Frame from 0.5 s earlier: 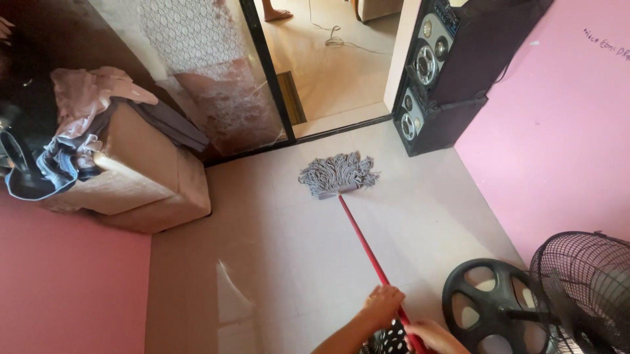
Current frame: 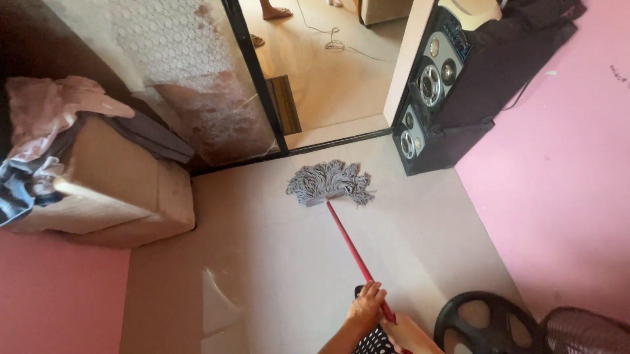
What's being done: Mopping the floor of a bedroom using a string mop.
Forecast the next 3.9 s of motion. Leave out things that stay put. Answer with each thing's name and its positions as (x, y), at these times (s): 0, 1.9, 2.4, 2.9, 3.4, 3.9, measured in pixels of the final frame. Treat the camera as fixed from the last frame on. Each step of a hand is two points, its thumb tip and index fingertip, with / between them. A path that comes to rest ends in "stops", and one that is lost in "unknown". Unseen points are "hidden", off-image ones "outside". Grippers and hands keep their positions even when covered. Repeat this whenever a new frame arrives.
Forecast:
red-handled string mop: (344, 232) outside outside outside outside outside
left hand: (379, 311)/(385, 292) outside outside outside outside outside
right hand: (377, 314)/(381, 327) outside outside outside outside outside

